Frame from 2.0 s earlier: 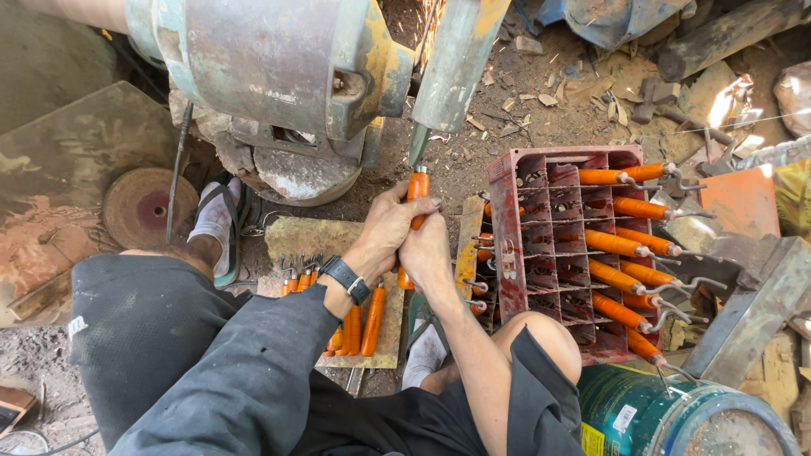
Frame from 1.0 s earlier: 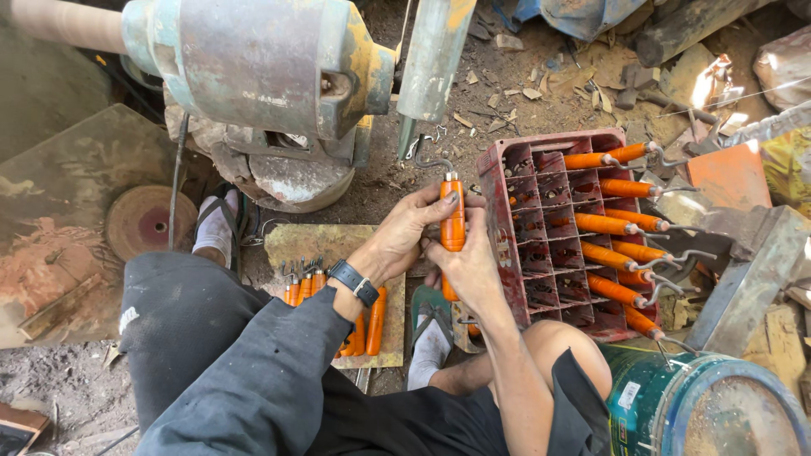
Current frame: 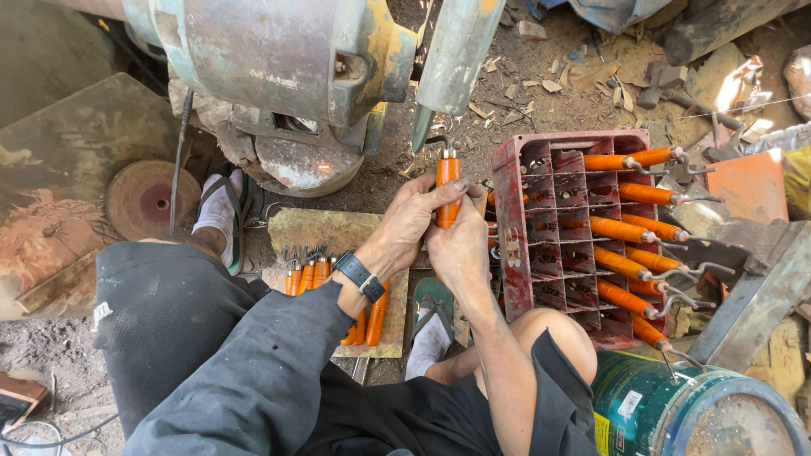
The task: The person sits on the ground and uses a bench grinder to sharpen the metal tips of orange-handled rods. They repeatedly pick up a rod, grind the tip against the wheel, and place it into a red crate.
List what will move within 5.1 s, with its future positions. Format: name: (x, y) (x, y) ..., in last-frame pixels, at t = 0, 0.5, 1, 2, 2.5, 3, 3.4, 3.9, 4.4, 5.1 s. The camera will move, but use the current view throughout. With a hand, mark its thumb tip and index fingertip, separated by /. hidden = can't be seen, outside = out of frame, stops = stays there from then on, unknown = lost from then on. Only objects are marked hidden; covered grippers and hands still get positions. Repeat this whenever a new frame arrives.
orange-handled rod with bent metal tip: (446, 209) (446, 210) (444, 213) (447, 260) (440, 267) (444, 268) (442, 270) (436, 275) (416, 257) (377, 231)
left hand: (462, 183)/(470, 185) (458, 184)/(469, 186) (459, 187)/(469, 191) (475, 216)/(479, 224) (443, 201)/(468, 224) (440, 199)/(470, 221) (440, 199)/(472, 225) (450, 215)/(479, 235) (438, 210)/(432, 217) (406, 199)/(404, 200)
right hand: (427, 212)/(441, 192) (429, 214)/(443, 194) (427, 217)/(438, 202) (448, 270)/(441, 240) (459, 258)/(439, 254) (470, 246)/(444, 251) (464, 249)/(440, 254) (455, 256)/(443, 261) (393, 263)/(396, 258) (359, 235)/(359, 215)

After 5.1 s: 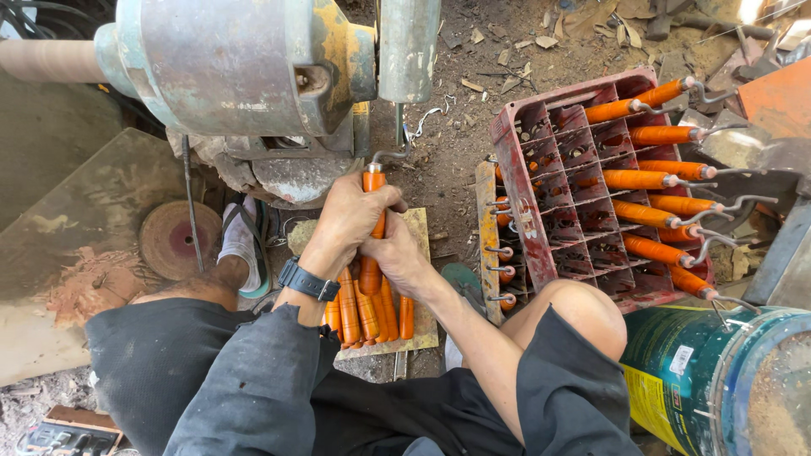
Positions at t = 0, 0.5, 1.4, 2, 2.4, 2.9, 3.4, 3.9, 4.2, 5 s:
orange-handled rod with bent metal tip: (373, 229) (369, 219) (369, 212) (371, 207) (371, 207) (370, 206) (363, 213) (373, 219) (380, 225) (404, 237)
left hand: (395, 193)/(394, 194) (393, 187)/(391, 184) (392, 183)/(391, 184) (388, 179)/(395, 184) (388, 178)/(394, 187) (386, 177)/(391, 178) (389, 185)/(385, 180) (391, 190)/(380, 185) (395, 191)/(382, 192) (424, 203)/(395, 200)
right hand: (354, 237)/(352, 217) (351, 220)/(354, 202) (355, 215)/(374, 188) (357, 213)/(379, 197) (355, 210)/(376, 196) (352, 214)/(369, 200) (345, 210)/(360, 188) (347, 217)/(348, 214) (356, 229)/(358, 227) (395, 255)/(392, 250)

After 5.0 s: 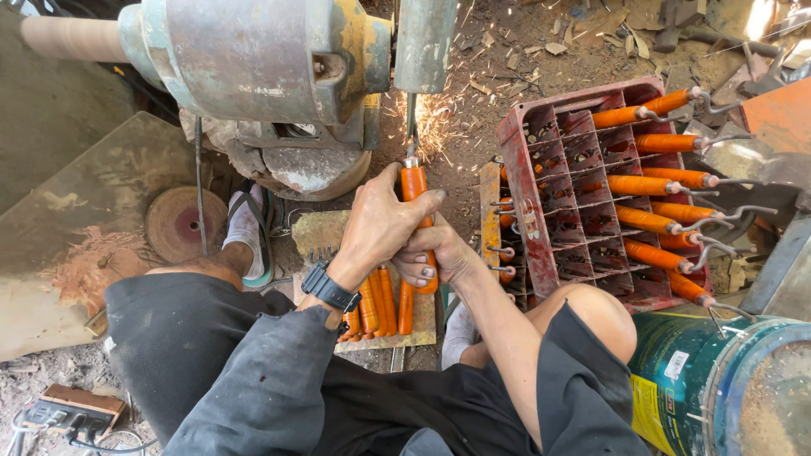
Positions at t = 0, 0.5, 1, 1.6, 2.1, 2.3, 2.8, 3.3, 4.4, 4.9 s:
orange-handled rod with bent metal tip: (419, 225) (441, 246) (406, 249) (405, 296) (425, 285) (414, 304) stops
orange-handled rod with bent metal tip: (653, 255) (653, 255) (653, 255) (653, 255) (653, 255) (653, 255) (667, 258) (660, 254) (556, 206) (503, 191)
left hand: (439, 194)/(410, 191) (470, 224)/(434, 211) (424, 235)/(406, 230) (410, 285)/(399, 272) (448, 289)/(437, 268) (477, 281)/(467, 275) (529, 280)/(518, 269) (521, 286)/(511, 271) (563, 278)/(568, 259) (471, 212)/(469, 207)
right hand: (408, 244)/(404, 240) (439, 270)/(429, 266) (438, 271)/(460, 250) (470, 258)/(481, 241) (663, 248)/(665, 236) (781, 275)/(777, 278) (715, 263)/(730, 260) (715, 257)/(736, 252) (663, 174)/(616, 154) (484, 179)/(494, 172)

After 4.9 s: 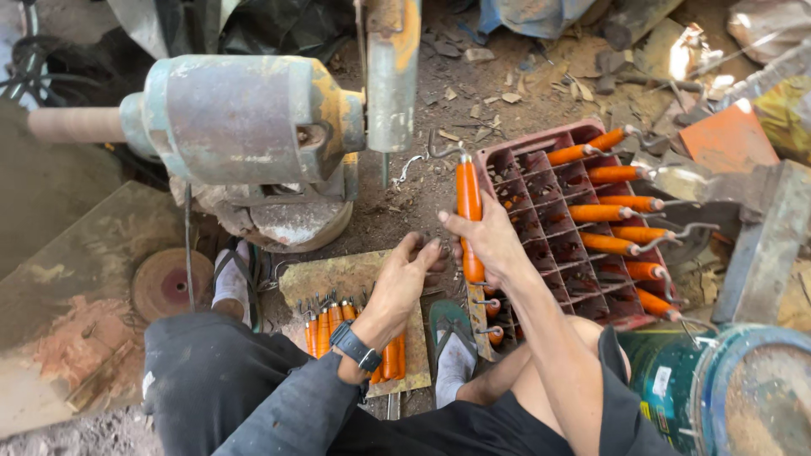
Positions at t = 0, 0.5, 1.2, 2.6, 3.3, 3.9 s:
orange-handled rod with bent metal tip: (470, 220) (447, 234) (447, 240) (445, 231) stops
left hand: (435, 243)/(435, 238) (443, 211)/(438, 198) (445, 213)/(440, 203) (441, 207)/(440, 198) (439, 196)/(441, 193) (441, 204)/(442, 195)
right hand: (443, 212)/(452, 204) (428, 236)/(426, 224) (429, 237)/(426, 228) (425, 224)/(422, 222) (425, 214)/(421, 217) (427, 224)/(423, 222)

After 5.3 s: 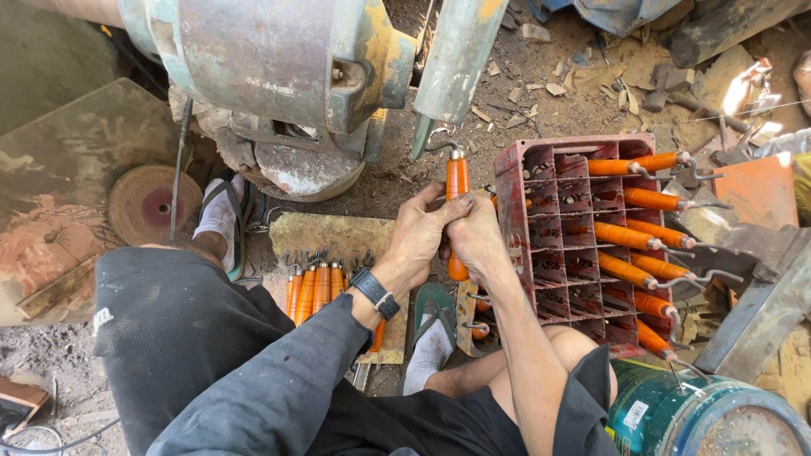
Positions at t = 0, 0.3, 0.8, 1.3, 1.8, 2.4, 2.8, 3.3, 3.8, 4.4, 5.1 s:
orange-handled rod with bent metal tip: (457, 218) (455, 215) (455, 215) (458, 237) (437, 238) (424, 225) (427, 219) (426, 219) (426, 214) (430, 228) (462, 234)
left hand: (466, 199)/(467, 191) (465, 194)/(465, 187) (462, 194)/(462, 185) (463, 205)/(466, 204) (455, 209)/(444, 202) (440, 198)/(439, 194) (443, 191)/(442, 182) (441, 194)/(438, 184) (441, 188)/(443, 181) (444, 201)/(437, 195) (464, 203)/(476, 197)
right hand: (445, 214)/(441, 213) (443, 209)/(439, 211) (441, 206)/(437, 206) (441, 232)/(437, 224) (419, 231)/(422, 218) (408, 218)/(409, 217) (412, 207)/(416, 204) (411, 206)/(414, 207) (410, 201)/(412, 198) (416, 224)/(414, 224) (443, 247)/(455, 211)

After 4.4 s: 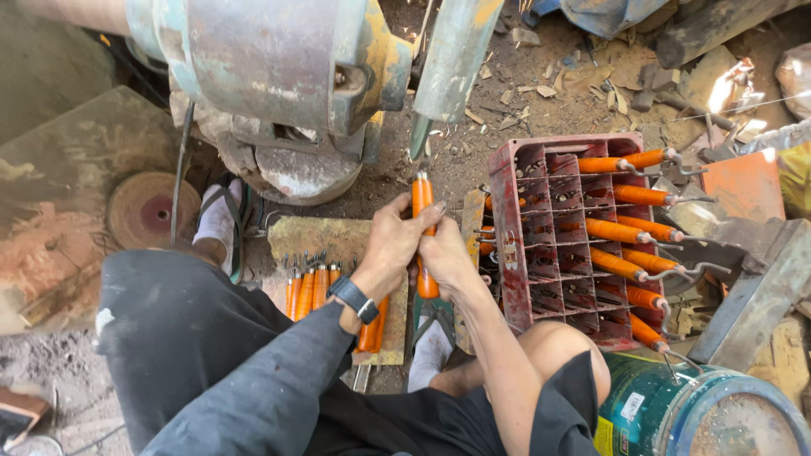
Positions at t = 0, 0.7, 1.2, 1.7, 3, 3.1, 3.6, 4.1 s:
orange-handled rod with bent metal tip: (424, 237) (455, 242) (442, 230) (436, 225) (438, 224) (438, 224) (437, 237) (404, 266)
left hand: (437, 211)/(430, 205) (457, 212)/(468, 206) (450, 207)/(458, 197) (448, 200)/(454, 192) (449, 201)/(455, 192) (447, 203)/(453, 193) (446, 215)/(455, 205) (431, 222)/(431, 218)
right hand: (410, 233)/(408, 233) (437, 255)/(448, 220) (425, 233)/(429, 215) (425, 222)/(422, 213) (425, 220)/(425, 206) (425, 222)/(425, 209) (423, 236)/(425, 228) (386, 277)/(392, 249)

